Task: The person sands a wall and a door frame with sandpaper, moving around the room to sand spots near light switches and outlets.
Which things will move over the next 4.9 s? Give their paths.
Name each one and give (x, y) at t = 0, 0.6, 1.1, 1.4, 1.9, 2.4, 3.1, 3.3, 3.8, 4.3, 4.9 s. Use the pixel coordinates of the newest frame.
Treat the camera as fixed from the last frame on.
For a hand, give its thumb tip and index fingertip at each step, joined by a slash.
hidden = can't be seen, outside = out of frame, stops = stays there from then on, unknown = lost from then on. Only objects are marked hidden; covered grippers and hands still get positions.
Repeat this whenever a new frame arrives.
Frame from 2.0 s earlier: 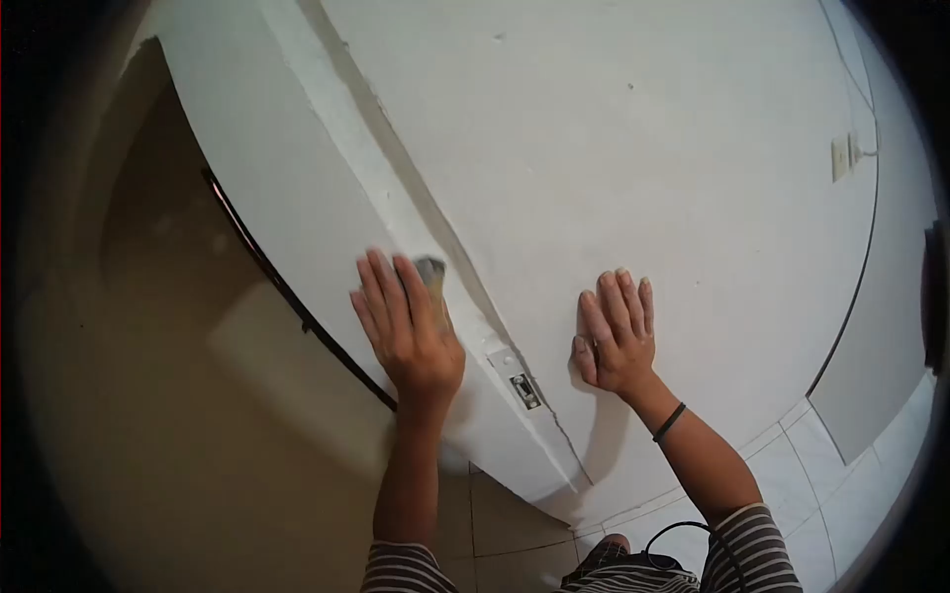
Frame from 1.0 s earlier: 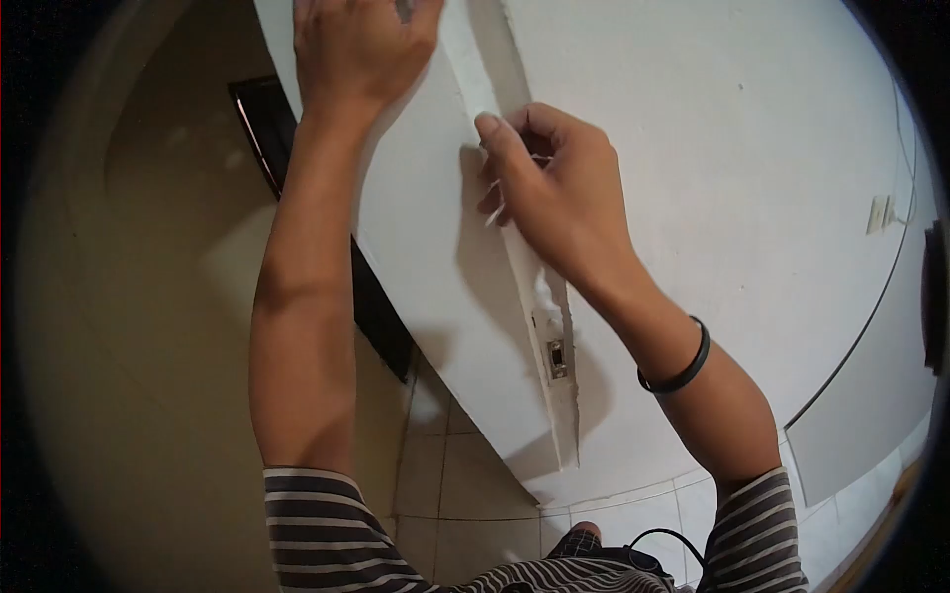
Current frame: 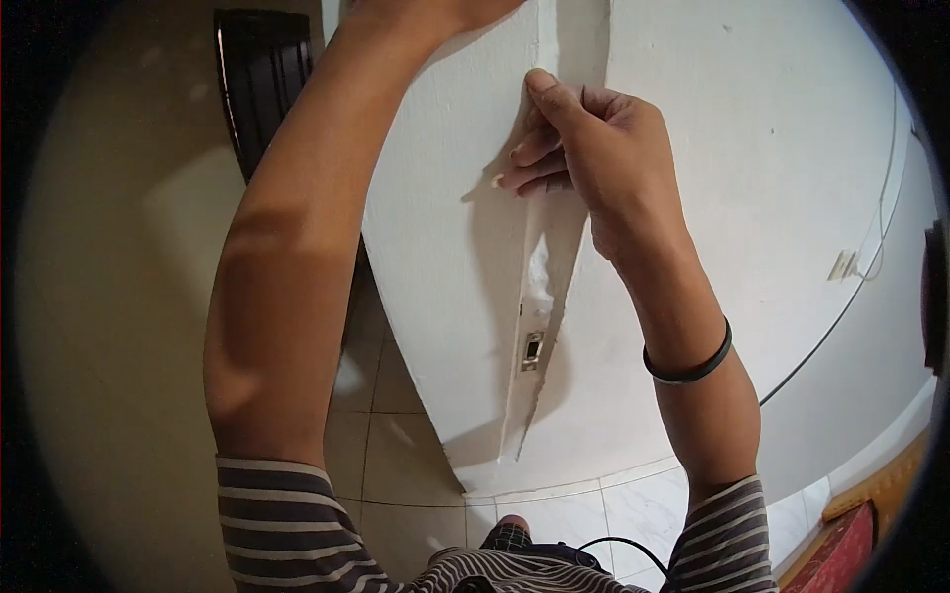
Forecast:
folded sheet of sandpaper: hidden hidden hidden outside outside outside outside outside (507, 152) (534, 12) outside
right hand: (530, 72)/(528, 124) (537, 75)/(532, 121) (535, 73)/(527, 118) (535, 73)/(533, 120) (534, 69)/(532, 117) (535, 70)/(530, 120) (533, 69)/(530, 123) (540, 66)/(537, 123) (689, 159)/(682, 125) (686, 143)/(702, 95) (702, 156)/(706, 101)

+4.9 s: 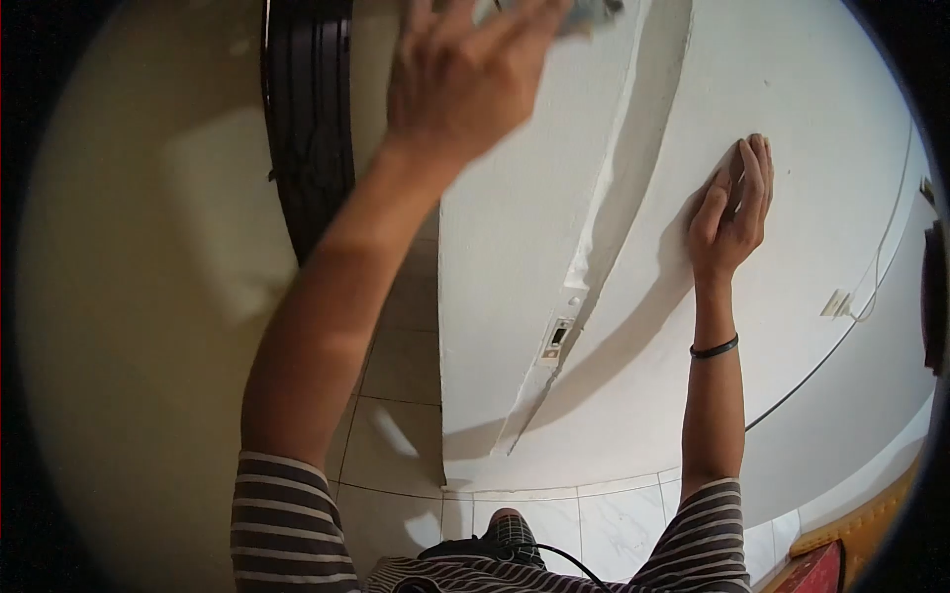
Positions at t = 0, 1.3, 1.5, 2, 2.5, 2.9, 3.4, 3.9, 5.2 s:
folded sheet of sandpaper: (579, 13) (505, 325) (516, 292) (512, 302) (522, 300) (523, 149) (501, 155) (493, 360) (493, 363)
left hand: (536, 51)/(569, 15) (483, 336)/(504, 322) (491, 300)/(510, 286) (488, 316)/(509, 304) (509, 316)/(521, 303) (511, 202)/(524, 168) (480, 185)/(496, 155) (474, 375)/(493, 363) (482, 378)/(491, 366)
right hand: (733, 184)/(744, 140) (733, 178)/(743, 141) (734, 177)/(744, 140) (735, 180)/(744, 141) (734, 180)/(742, 142) (735, 177)/(741, 140) (733, 179)/(742, 141) (733, 180)/(743, 143) (676, 495)/(602, 370)

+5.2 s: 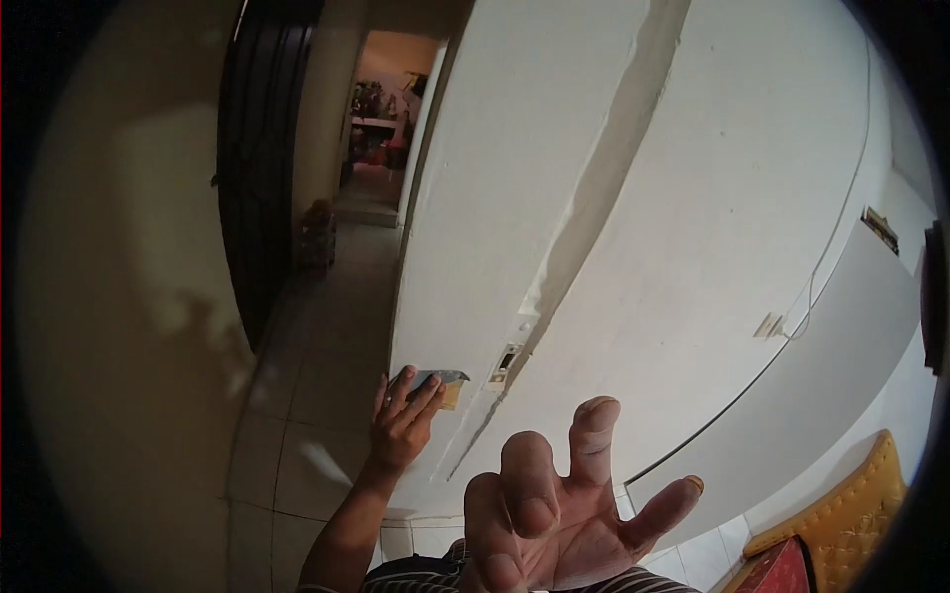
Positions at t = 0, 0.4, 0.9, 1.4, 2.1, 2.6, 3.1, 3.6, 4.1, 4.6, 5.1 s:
folded sheet of sandpaper: (441, 387) (441, 386) (443, 387) (444, 386) (449, 406) (623, 357) (523, 116) (525, 119) (528, 116) (532, 115) (481, 179)
left hand: (431, 402)/(440, 390) (428, 403)/(441, 390) (429, 402)/(441, 389) (427, 403)/(442, 390) (435, 428)/(454, 412) (393, 376)/(374, 333) (420, 332)/(391, 295) (603, 534)/(610, 476) outside/(763, 564) outside/(771, 557) (473, 381)/(402, 345)
right hand: (660, 486)/(605, 376) (681, 482)/(608, 381) (712, 508)/(690, 393) (713, 580)/(773, 477) (471, 438)/(470, 411) (612, 376)/(624, 379) (540, 149)/(517, 84) (533, 146)/(523, 85) (535, 140)/(518, 87) (533, 142)/(519, 88) (498, 209)/(479, 150)

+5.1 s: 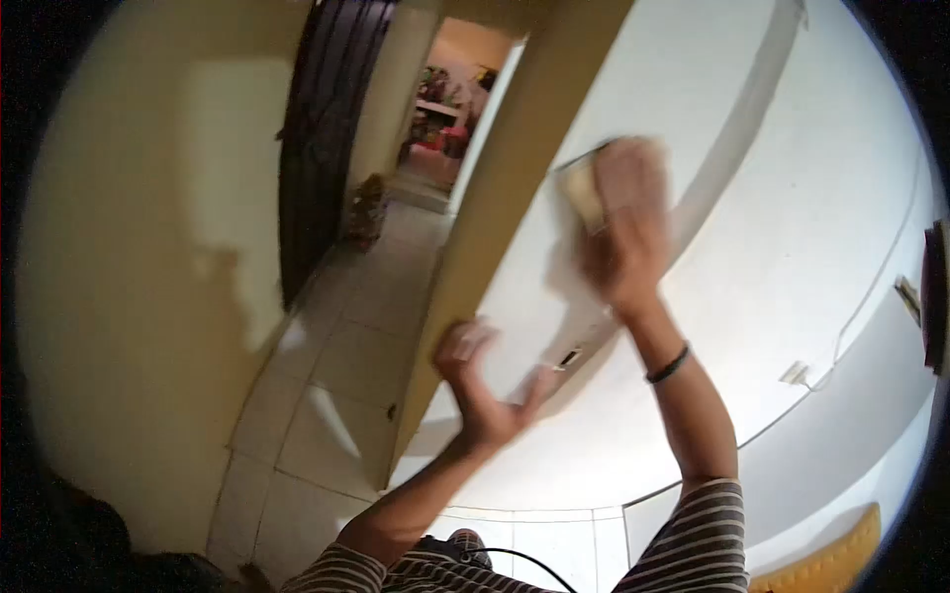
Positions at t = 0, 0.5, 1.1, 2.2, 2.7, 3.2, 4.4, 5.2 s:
folded sheet of sandpaper: (594, 185) (545, 199) (477, 314) (608, 107) (629, 131) (652, 128) (490, 301) (596, 136)
left hand: (548, 371)/(496, 325) (516, 359)/(458, 312) stops
right hand: (600, 216)/(601, 160) (569, 223)/(544, 172) (512, 325)/(471, 302) (616, 148)/(598, 85) (637, 171)/(623, 114) (632, 183)/(624, 127) (523, 317)/(481, 305) (610, 174)/(590, 113)

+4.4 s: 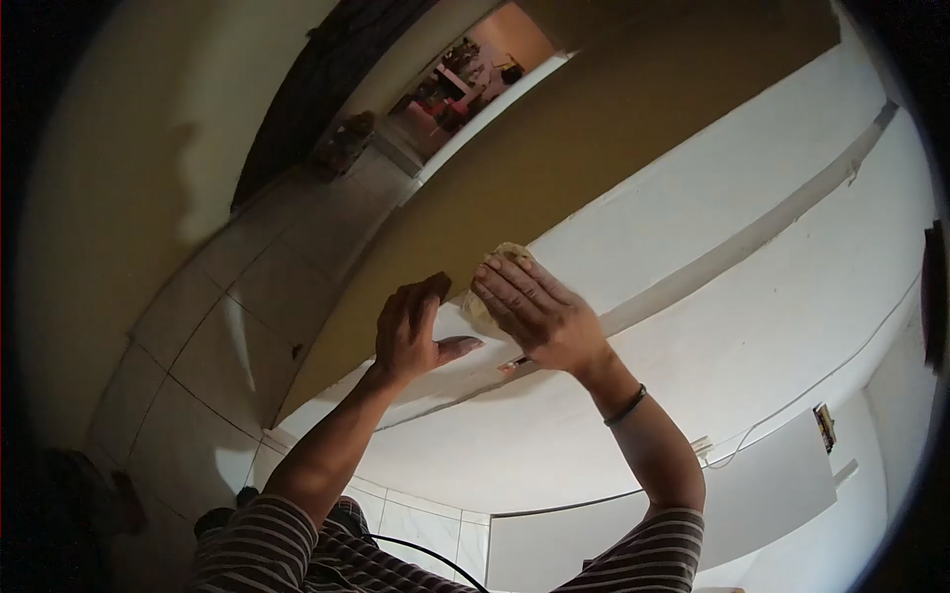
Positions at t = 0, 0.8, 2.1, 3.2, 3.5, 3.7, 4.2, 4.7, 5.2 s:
folded sheet of sandpaper: (496, 279) (670, 181) (583, 215) (704, 188) (484, 306) (709, 216) (684, 224) (687, 234) (642, 247)
right hand: (520, 306)/(488, 279) (661, 216)/(681, 162) (591, 244)/(576, 198) (680, 216)/(702, 175) (516, 314)/(493, 281) (687, 239)/(714, 200) (642, 260)/(666, 219) (660, 264)/(686, 226) (628, 278)/(667, 239)

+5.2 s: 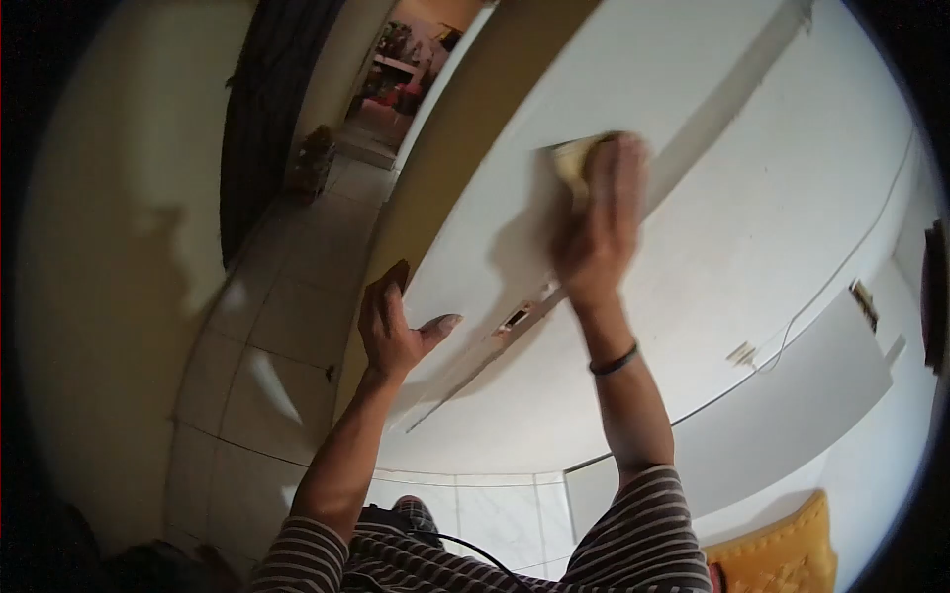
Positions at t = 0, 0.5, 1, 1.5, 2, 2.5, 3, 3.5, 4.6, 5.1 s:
folded sheet of sandpaper: (582, 163) (573, 143) (579, 163) (622, 261) (655, 209) (643, 206) (688, 217) (696, 205) (620, 249) (684, 213)
left hand: (458, 317)/(401, 272) (455, 322)/(401, 278) (457, 320)/(399, 276) (451, 319)/(396, 277) (446, 321)/(387, 277) (515, 300)/(457, 231) (511, 293)/(476, 233) (503, 310)/(487, 245) stops
right hand: (582, 202)/(604, 144) (566, 183)/(596, 126) (583, 208)/(608, 148) (610, 276)/(638, 246) (642, 234)/(670, 196) (630, 235)/(647, 198) (679, 220)/(699, 190) (695, 221)/(720, 189) (627, 272)/(639, 229) (685, 235)/(706, 195)

